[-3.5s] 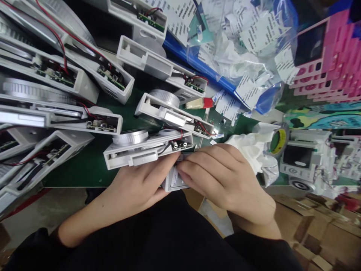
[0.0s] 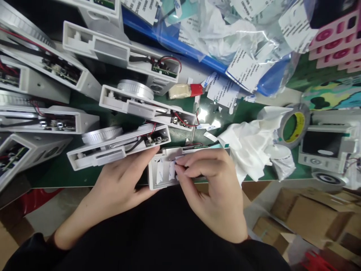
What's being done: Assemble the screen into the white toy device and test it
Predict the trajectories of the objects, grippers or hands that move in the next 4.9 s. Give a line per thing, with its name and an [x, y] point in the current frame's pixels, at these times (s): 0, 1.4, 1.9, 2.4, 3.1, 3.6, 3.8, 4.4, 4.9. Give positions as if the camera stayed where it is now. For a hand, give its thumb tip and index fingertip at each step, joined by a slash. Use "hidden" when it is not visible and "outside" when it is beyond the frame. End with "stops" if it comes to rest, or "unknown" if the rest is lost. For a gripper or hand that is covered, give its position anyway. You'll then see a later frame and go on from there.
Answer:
white toy camera body: [175, 166] [177, 166] [174, 165] [179, 167] [172, 167] [171, 166] [171, 167] [170, 167] [163, 172]
black LCD screen with ribbon cable: [202, 150] [207, 160] [207, 152] [209, 161] hidden hidden hidden hidden hidden
right hand: [188, 166]/[186, 175] [208, 188]/[214, 203] [179, 171]/[181, 177] [222, 139]/[220, 120] [182, 160]/[181, 160] [181, 158]/[182, 160] [182, 156]/[183, 161] [182, 155]/[183, 159] [181, 160]/[178, 167]

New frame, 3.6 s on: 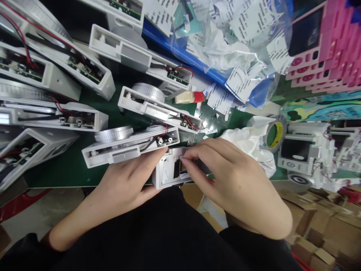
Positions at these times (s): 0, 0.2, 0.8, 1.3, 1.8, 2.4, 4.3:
white toy camera body: [177, 166] [177, 167] [176, 167] [170, 172] [173, 170] [171, 175] [170, 170]
white adhesive backing strip: [165, 171] [165, 171] [164, 172] hidden hidden hidden [157, 177]
left hand: [157, 176]/[163, 150] [157, 175]/[164, 150] [154, 175]/[163, 149] [156, 175]/[166, 153] [154, 174]/[166, 154] [156, 175]/[168, 158] [154, 181]/[153, 150]
right hand: [187, 158]/[187, 161] [188, 156]/[189, 162] [189, 156]/[188, 160] [188, 160]/[184, 167] [187, 160]/[188, 163] [188, 161]/[189, 170] [186, 159]/[178, 159]

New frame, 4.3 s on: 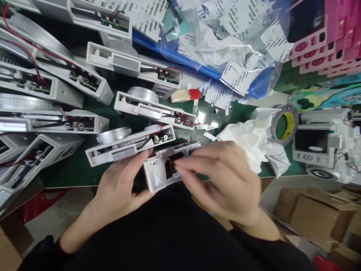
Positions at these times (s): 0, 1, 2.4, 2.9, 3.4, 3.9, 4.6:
white toy camera body: [169, 167] [165, 159] [162, 160] [165, 163] [172, 164] [174, 164] [168, 165]
black LCD screen with ribbon cable: hidden [193, 149] [191, 148] [189, 155] [198, 156] [200, 156] [195, 151]
white adhesive backing strip: [157, 174] [153, 175] [152, 176] [155, 198] hidden hidden hidden
left hand: [155, 178]/[151, 149] [149, 174]/[150, 154] [150, 174]/[149, 160] [145, 172]/[148, 152] [152, 176]/[150, 152] [151, 175]/[151, 150] [150, 175]/[153, 149]
right hand: [183, 155]/[176, 156] [159, 162]/[155, 165] [159, 159]/[157, 164] [166, 199]/[168, 214] [225, 134]/[252, 103] [310, 71]/[305, 44] [182, 170]/[180, 176]

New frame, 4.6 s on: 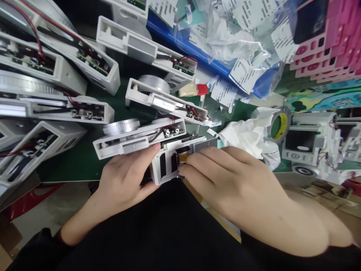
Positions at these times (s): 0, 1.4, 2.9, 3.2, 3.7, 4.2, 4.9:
right hand: [190, 165]/[186, 171] [197, 171]/[188, 172] [192, 168]/[188, 173] [187, 168]/[186, 176] [186, 170]/[186, 175] [195, 167]/[194, 173] [190, 165]/[189, 170]

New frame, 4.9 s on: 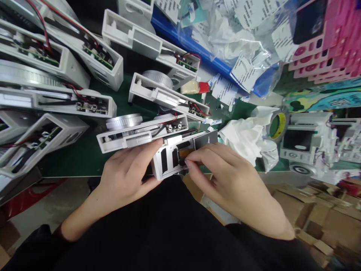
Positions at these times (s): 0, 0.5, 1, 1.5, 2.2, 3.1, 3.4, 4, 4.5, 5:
white toy camera body: [178, 155] [180, 155] [181, 156] [179, 155] [188, 158] [208, 161] [221, 163] [224, 167] [221, 165] [221, 171]
black LCD screen with ribbon cable: [206, 141] [207, 146] [210, 145] [209, 149] [230, 154] [236, 161] [237, 160] [235, 163] [226, 163] [233, 157]
left hand: [154, 167]/[161, 143] [158, 166]/[159, 141] [158, 166]/[161, 141] [156, 165]/[157, 135] [161, 169]/[182, 138] [206, 160]/[221, 144] [211, 160]/[211, 160] [207, 162]/[216, 165] [210, 159]/[214, 166] [207, 157]/[215, 166]
right hand: [192, 161]/[191, 166] [196, 167]/[197, 172] [186, 168]/[183, 167] [276, 126]/outside [222, 167]/[249, 142] [211, 171]/[227, 145] [233, 172]/[245, 148] [244, 161]/[227, 164] [241, 167]/[228, 157] [211, 167]/[262, 130]

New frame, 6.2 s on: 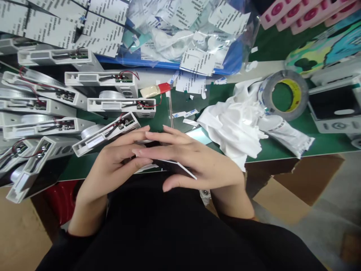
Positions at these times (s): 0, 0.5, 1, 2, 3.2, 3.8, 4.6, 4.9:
black LCD screen with ribbon cable: [174, 167] [170, 157] [169, 154] [166, 158] [162, 161] [148, 165] [165, 157] [148, 162]
left hand: [149, 157]/[156, 156] [153, 178]/[146, 136] [146, 171]/[149, 157] [150, 164]/[149, 154] [146, 172]/[140, 148] [144, 170]/[145, 154] [147, 174]/[138, 145] [145, 174]/[138, 147]
right hand: [161, 191]/[136, 154] [156, 186]/[147, 140] [158, 178]/[149, 139] [155, 173]/[146, 142] [151, 180]/[147, 143] [149, 177]/[143, 145] [158, 173]/[153, 141] [151, 175]/[149, 146]

